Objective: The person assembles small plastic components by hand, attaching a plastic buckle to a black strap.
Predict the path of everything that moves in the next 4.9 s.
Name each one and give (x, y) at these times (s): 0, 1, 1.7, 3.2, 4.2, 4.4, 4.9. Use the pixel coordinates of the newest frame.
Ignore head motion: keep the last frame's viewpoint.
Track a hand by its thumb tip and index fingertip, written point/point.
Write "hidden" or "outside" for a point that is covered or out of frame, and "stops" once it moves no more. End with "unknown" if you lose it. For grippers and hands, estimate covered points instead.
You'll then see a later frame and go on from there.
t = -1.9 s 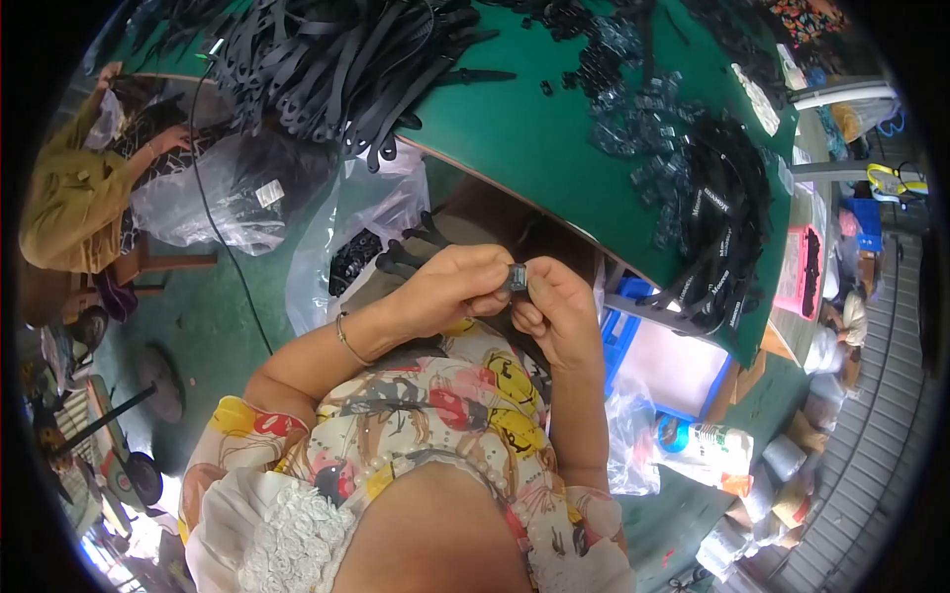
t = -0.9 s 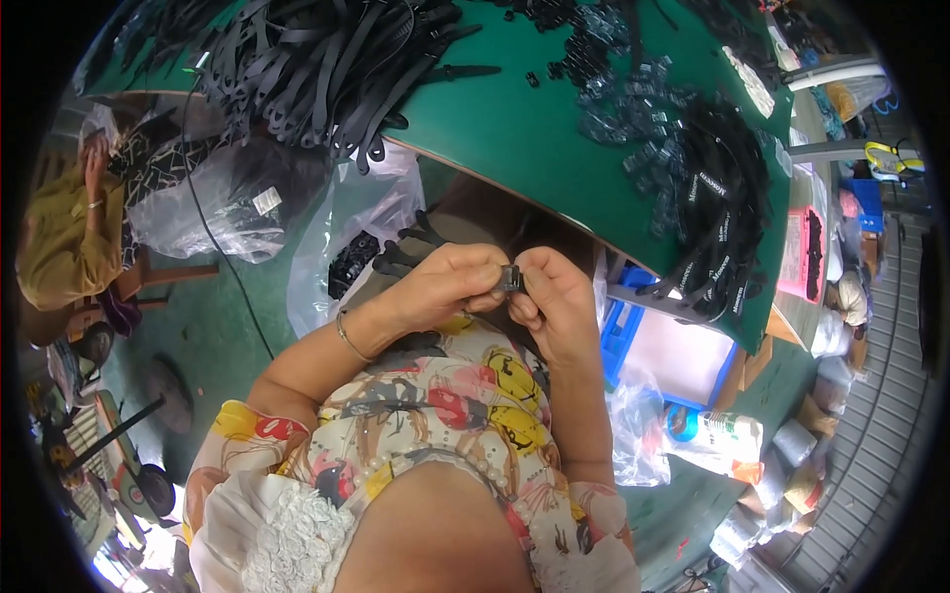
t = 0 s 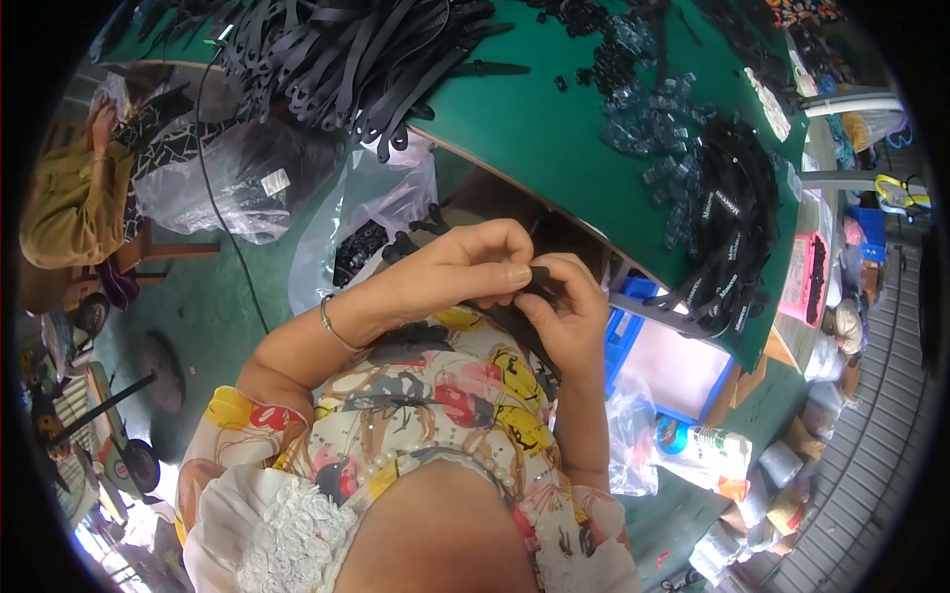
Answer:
black strap assembly with buckle: (534, 280) (529, 295) (548, 297) (509, 280) hidden hidden hidden
plain black strap: hidden hidden hidden hidden (456, 30) (475, 27) (602, 214)
black strap with white lettering: hidden hidden hidden hidden (770, 299) (789, 328) (637, 224)
left hand: (518, 270)/(521, 275) (524, 312)/(511, 295) (540, 287)/(523, 312) (423, 262)/(432, 241) (436, 41)/(441, 38) (458, 26)/(473, 25) (585, 217)/(593, 216)
right hand: (519, 295)/(535, 271) (538, 296)/(537, 315) (526, 312)/(562, 268) (715, 244)/(738, 239) (796, 278)/(805, 247) (794, 312)/(802, 273) (605, 230)/(601, 206)

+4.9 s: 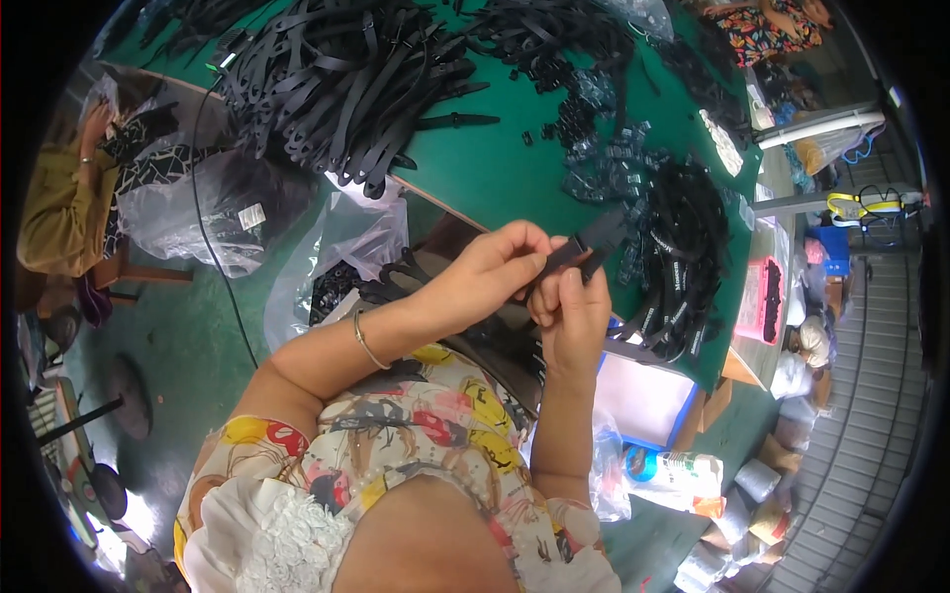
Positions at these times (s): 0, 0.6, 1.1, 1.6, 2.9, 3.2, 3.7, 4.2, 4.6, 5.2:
plain black strap: (561, 256) (613, 327) (591, 307) (546, 292) (526, 297) (533, 295) (527, 295) (502, 292) (493, 301) (502, 298)
black strap with white lettering: (592, 264) (618, 299) hidden hidden (561, 288) (567, 293) (578, 302) (556, 325) (539, 343) (529, 337)
translucent plastic buckle: hidden hidden hidden (519, 278) (519, 280) (520, 281) (521, 283) (508, 289) (497, 294) (504, 293)
left hand: (547, 259)/(553, 259) (582, 210)/(587, 196) (557, 252)/(557, 259) (510, 265)/(511, 285) (514, 274)/(513, 290) (512, 277)/(505, 276) (512, 287)/(512, 293) (508, 272)/(512, 281) (495, 286)/(491, 299) (497, 292)/(492, 296)
right hand: (564, 270)/(560, 249) (602, 307)/(594, 291) (614, 299)/(590, 275) (553, 278)/(541, 264) (528, 284)/(525, 281) (521, 281)/(525, 286) (555, 287)/(540, 299) (513, 285)/(523, 276) (510, 302)/(516, 285) (505, 301)/(518, 285)

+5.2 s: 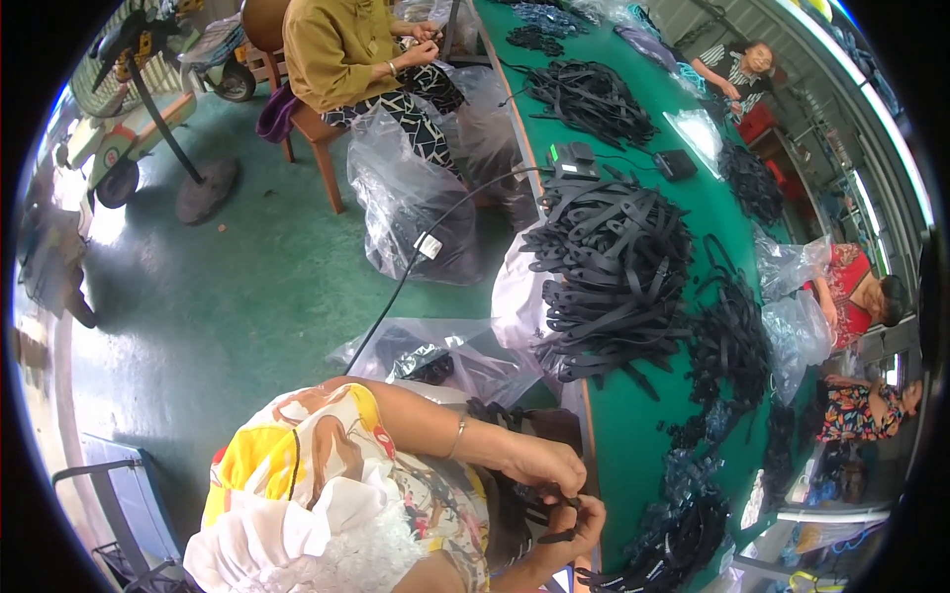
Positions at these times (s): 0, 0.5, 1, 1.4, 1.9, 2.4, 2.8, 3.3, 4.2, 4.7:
plain black strap: (567, 503) (562, 503) (557, 505) (549, 513) (552, 516) (556, 538) (559, 527) (580, 511) (586, 474) (583, 485)
black strap with white lettering: (557, 537) (548, 536) (535, 531) (521, 522) (562, 531) (578, 553) (574, 545) (554, 540) (582, 523) (585, 508)
translucent plastic buckle: (572, 501) hidden hidden hidden hidden hidden (556, 522) (579, 507) (611, 456) (598, 487)
left hand: (572, 498)/(564, 497) (570, 496)/(561, 499) (562, 495)/(557, 497) (550, 496)/(552, 493) (543, 518)/(550, 503) (546, 522)/(530, 522) (554, 518)/(535, 524) (582, 503)/(565, 509) (608, 463)/(599, 473) (593, 491)/(569, 498)
right hand: (568, 507)/(578, 502) (559, 504)/(571, 503) (549, 502)/(565, 498) (540, 501)/(555, 495) (550, 509)/(537, 516) (551, 530)/(531, 537) (551, 519)/(556, 522) (567, 511)/(588, 505) (593, 504)/(606, 496) (586, 514)/(585, 504)

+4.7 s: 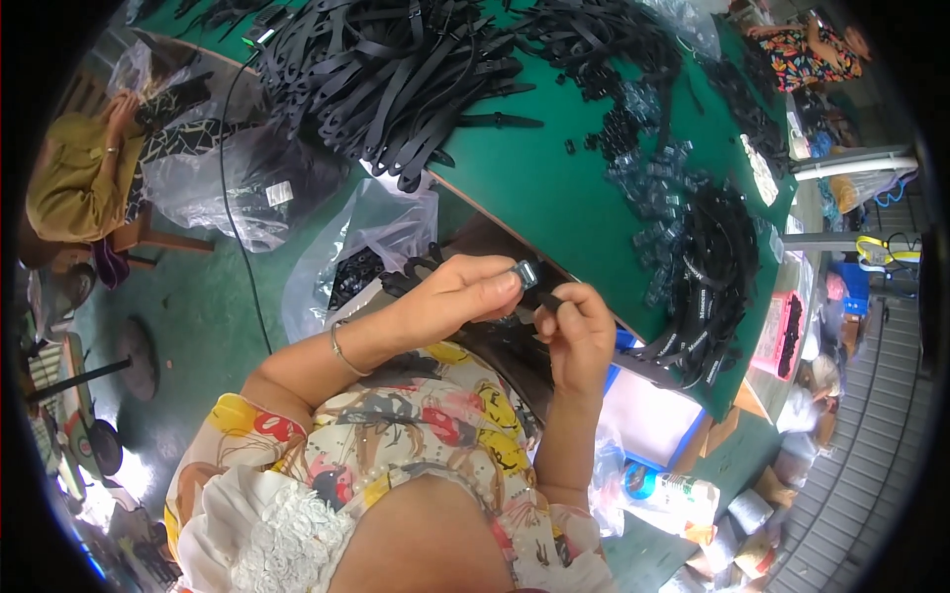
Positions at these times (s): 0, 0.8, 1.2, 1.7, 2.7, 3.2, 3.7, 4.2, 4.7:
plain black strap: (505, 286) (503, 312) (502, 318) (497, 302) (492, 331) (506, 327) (490, 356) (474, 386) (481, 362)
black strap with white lettering: (548, 301) (530, 318) (529, 323) (548, 320) (524, 331) (539, 327) (541, 351) (543, 375) (574, 381)
translucent plastic buckle: (525, 274) (517, 308) (515, 311) (523, 304) (513, 325) (525, 319) hidden hidden hidden
left hand: (519, 286)/(505, 310) (507, 305)/(486, 335) (505, 310)/(485, 338) (518, 312)/(512, 312) (504, 312)/(488, 318) (517, 331)/(515, 309) (527, 375)/(508, 376) (528, 358)/(515, 372) (545, 341)/(526, 358)
right hand: (554, 308)/(546, 295) (536, 309)/(521, 309) (539, 314)/(523, 313) (537, 314)/(542, 303) (509, 335)/(520, 313) (527, 329)/(542, 318) (535, 347)/(544, 372) (574, 366)/(560, 384) (529, 346)/(544, 329)

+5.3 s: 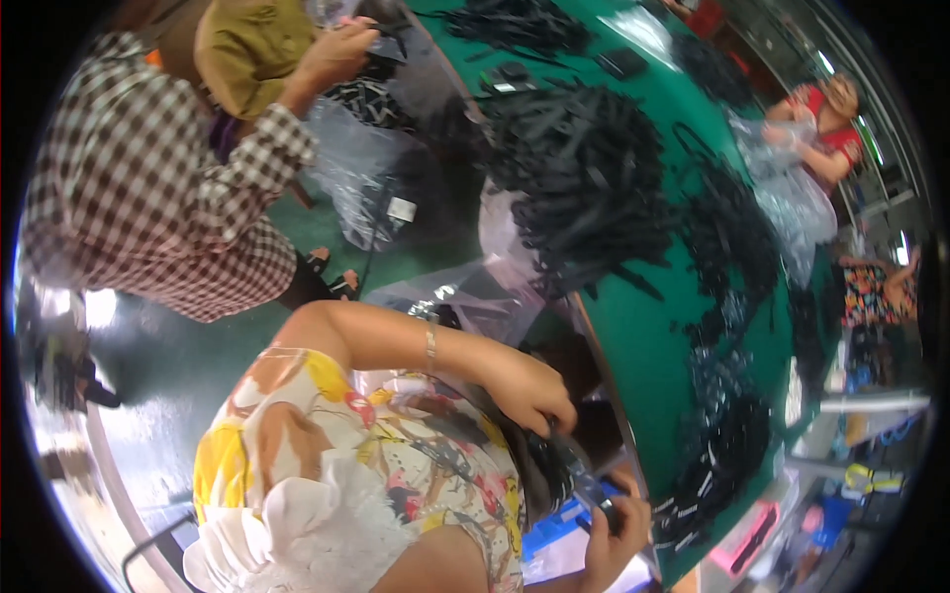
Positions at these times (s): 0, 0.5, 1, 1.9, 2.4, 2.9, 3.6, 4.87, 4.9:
plain black strap: (561, 440) (515, 393) hidden hidden hidden hidden hidden hidden hidden
black strap with white lettering: (610, 513) (549, 473) hidden hidden hidden hidden hidden hidden hidden
translucent plastic buckle: (585, 482) (541, 434) hidden hidden hidden hidden hidden hidden hidden
plain black strap: hidden hidden hidden (664, 436) (636, 465) (654, 493) (644, 467) (608, 454) (607, 452)
black strap with white lettering: hidden hidden hidden (768, 475) (643, 478) (658, 508) (659, 495) (652, 489) (649, 487)
translucent plastic buckle: hidden hidden hidden hidden hidden hidden (654, 421) (605, 440) (604, 438)
left hand: (541, 436)/(557, 432) (570, 329)/(573, 314) (668, 200)/(661, 196) (686, 414)/(689, 431) (626, 477)/(627, 486) (685, 424)/(691, 413) (641, 420)/(645, 416) (602, 437)/(598, 435) (600, 436)/(598, 434)
right hand: (597, 507)/(612, 498) (542, 478)/(553, 466) (641, 481)/(651, 472) (760, 483)/(769, 480) (661, 493)/(637, 457) (677, 495)/(670, 484) (647, 465)/(652, 449) (628, 465)/(615, 464) (627, 461)/(614, 458)

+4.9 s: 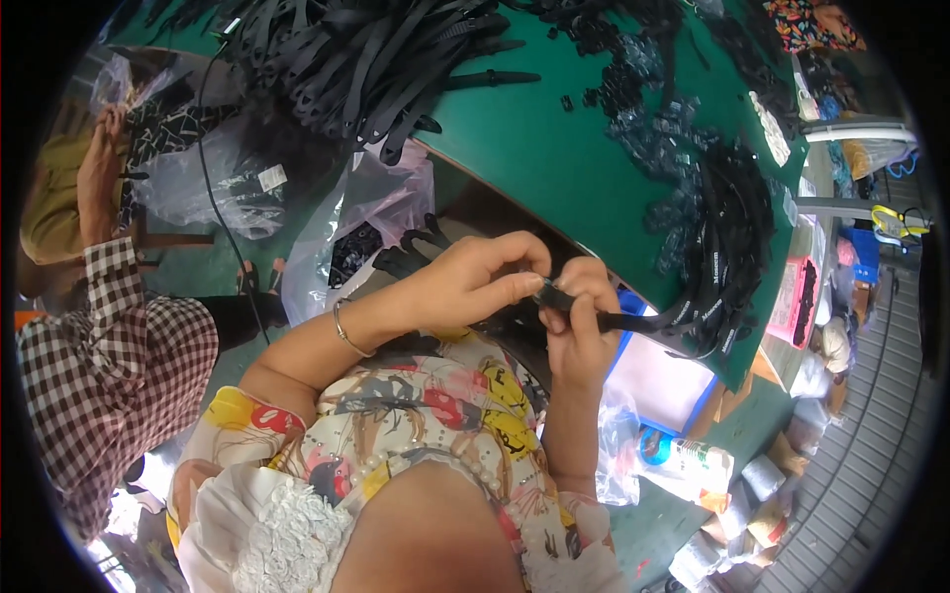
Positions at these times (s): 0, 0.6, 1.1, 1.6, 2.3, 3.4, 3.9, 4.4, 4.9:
plain black strap: (557, 299) (523, 298) (542, 298) (535, 303) (534, 328) (513, 308) (509, 252) (520, 271) (527, 284)
black strap with white lettering: (635, 322) (604, 325) (584, 332) (598, 305) (604, 317) (601, 330) (605, 320) (556, 308) (555, 296)
translucent plastic buckle: (546, 283) (529, 294) (536, 291) (540, 300) hidden (540, 301) (529, 275) (557, 264) (549, 277)
left hand: (537, 284)/(538, 281) (516, 278)/(512, 287) (527, 291)/(526, 309) (530, 323)/(522, 302) (522, 317)/(514, 329) (525, 289)/(521, 310) (511, 241)/(520, 245) (549, 298)/(551, 279) (538, 270)/(514, 303)
right hand: (589, 300)/(571, 303) (528, 309)/(533, 285) (537, 304)/(540, 281) (544, 304)/(543, 322) (553, 321)/(544, 345) (538, 320)/(560, 290) (540, 307)/(559, 278) (531, 296)/(536, 281) (559, 284)/(542, 285)

